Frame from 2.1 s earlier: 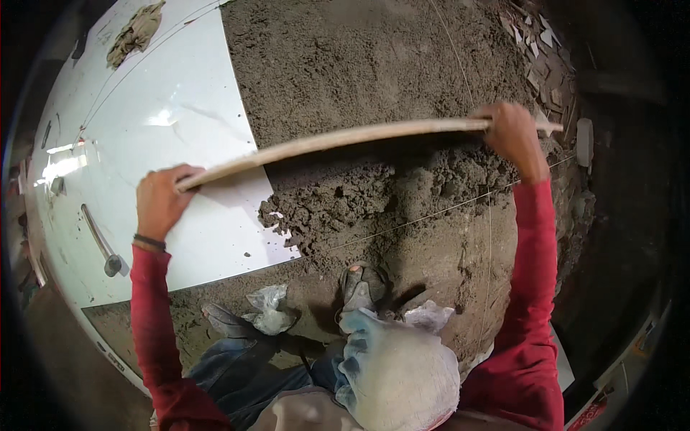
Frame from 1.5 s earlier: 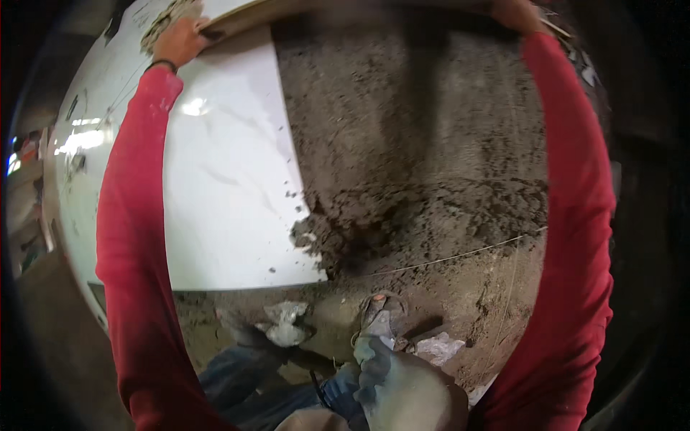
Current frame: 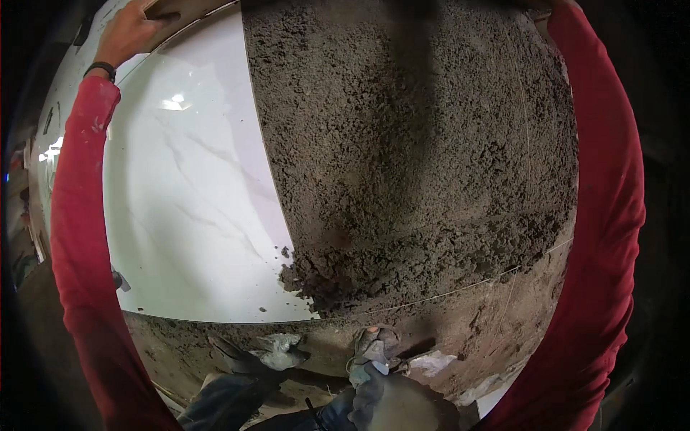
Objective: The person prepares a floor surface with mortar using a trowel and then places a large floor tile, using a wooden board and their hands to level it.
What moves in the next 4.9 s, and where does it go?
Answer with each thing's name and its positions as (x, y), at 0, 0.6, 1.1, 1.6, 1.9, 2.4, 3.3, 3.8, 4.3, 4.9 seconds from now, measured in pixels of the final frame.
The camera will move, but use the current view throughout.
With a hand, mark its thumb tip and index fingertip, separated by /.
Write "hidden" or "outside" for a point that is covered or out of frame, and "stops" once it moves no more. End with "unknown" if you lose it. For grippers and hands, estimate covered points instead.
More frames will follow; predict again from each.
wooden board: (194, 9) (202, 18) (161, 48) (157, 49) (209, 65) (422, 169) (389, 186) (399, 286) (411, 300) (402, 283)
left hand: (157, 22)/(164, 1) (193, 19)/outside (179, 17)/outside (178, 15)/outside (155, 79)/(157, 52) (190, 200)/(184, 186) (202, 222)/(206, 208) (255, 319)/(252, 310) (266, 337)/(263, 326) (231, 321)/(231, 310)

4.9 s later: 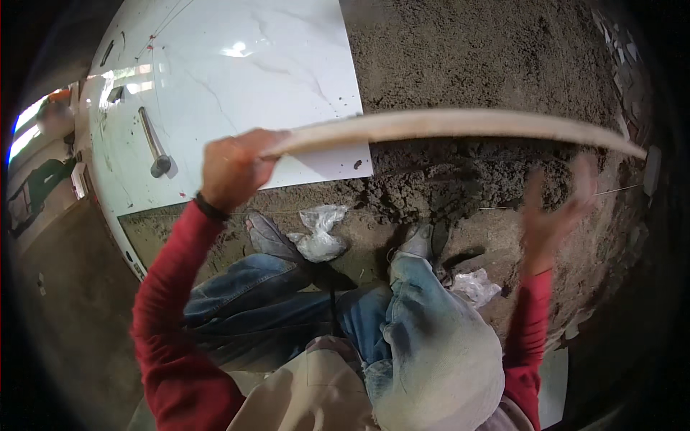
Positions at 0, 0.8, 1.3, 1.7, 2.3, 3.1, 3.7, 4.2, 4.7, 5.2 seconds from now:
wooden board: (458, 124) (83, 165) (78, 154) (173, 32) (200, 36) (190, 71) (168, 123) (135, 183) (149, 151) (178, 121)
metal trowel with wooden handle: (461, 259) (461, 259) (461, 259) (461, 259) (461, 259) (458, 263) (457, 266) (385, 211) (604, 207) (532, 159)
left hand: (284, 149)/(287, 136) (90, 170)/(104, 136) (125, 147)/(144, 130) (129, 122)/(160, 109) (125, 134)/(154, 121) (118, 152)/(150, 141) (122, 157)/(153, 149) (111, 171)/(146, 156) (117, 192)/(156, 172) (130, 164)/(162, 145)
right hand: (530, 177)/(552, 152) (412, 155)/(424, 124) (444, 136)/(467, 111) (529, 154)/(541, 139) (585, 148)/(600, 146) (496, 166)/(524, 146) (434, 290)/(447, 292) (408, 243)/(422, 233) (584, 234)/(586, 237) (534, 206)/(536, 207)

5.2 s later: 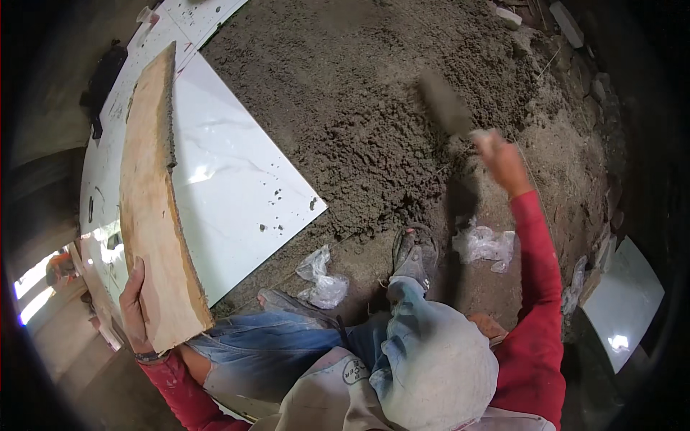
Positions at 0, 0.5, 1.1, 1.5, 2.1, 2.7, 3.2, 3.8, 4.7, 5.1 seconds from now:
wooden board: (151, 205) (149, 207) (124, 192) (119, 194) (143, 175) (170, 171) stops
metal trowel with wooden handle: (450, 108) (385, 127) (461, 123) (344, 162) (414, 160) (481, 103) (467, 171) (525, 123) (522, 94) (532, 120)
thin white guide string: (550, 61) (550, 61) (550, 61) (550, 61) (550, 61) (550, 61) (550, 61) (449, 123) (409, 132) (429, 125)
left hand: (136, 263)/(156, 248) (138, 260)/(158, 244) (118, 255)/(128, 245) (117, 250)/(121, 239) (156, 207)/(168, 208) (252, 259)/(245, 264) (312, 277)/(309, 264) (314, 255)/(313, 246) (298, 223)/(295, 224) (295, 235)/(293, 235)
right hand: (480, 142)/(486, 143) (436, 159)/(445, 153) (484, 159)/(490, 152) (396, 170)/(410, 162) (455, 179)/(464, 171) (516, 127)/(526, 126) (485, 212)/(488, 212) (517, 134)/(509, 140) (533, 130)/(535, 135) (558, 134)/(557, 150)

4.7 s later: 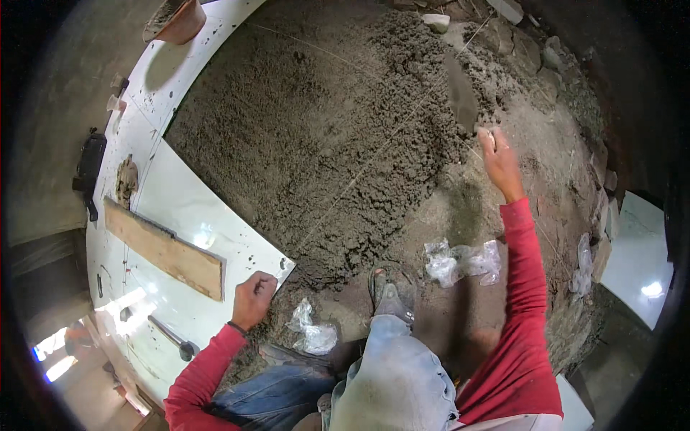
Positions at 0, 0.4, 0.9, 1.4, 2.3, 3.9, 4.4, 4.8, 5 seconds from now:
metal trowel with wooden handle: (464, 97) (486, 119) (458, 83) (423, 119) (500, 66) (339, 72) (385, 32) (356, 55) (347, 51)
thin white guide string: (361, 175) (375, 163) (387, 147) (384, 151) hidden (367, 175) stops
left hand: (276, 283)/(275, 284) (273, 294)/(272, 294) (265, 308)/(263, 309) (269, 316)/(266, 315) (296, 304)/(294, 294) (197, 368)/(190, 357) (197, 379)/(195, 372) (194, 377)/(193, 370) (192, 373)/(192, 366)
right hand: (484, 131)/(490, 134) (516, 123)/(522, 140) (493, 80)/(502, 96) (467, 114)/(477, 132) (506, 90)/(507, 102) (388, 74)/(398, 69) (415, 49)/(423, 46) (392, 60)/(394, 52) (384, 52)/(389, 45)

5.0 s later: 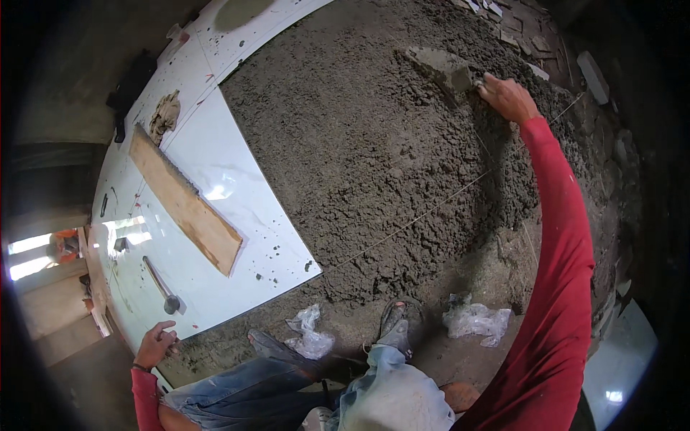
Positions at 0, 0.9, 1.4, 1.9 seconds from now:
metal trowel with wooden handle: (445, 69) (493, 91) (543, 100) (463, 132)
right hand: (483, 87)/(488, 81) (524, 115)/(531, 111) (554, 134)/(561, 134) (486, 184)/(491, 180)

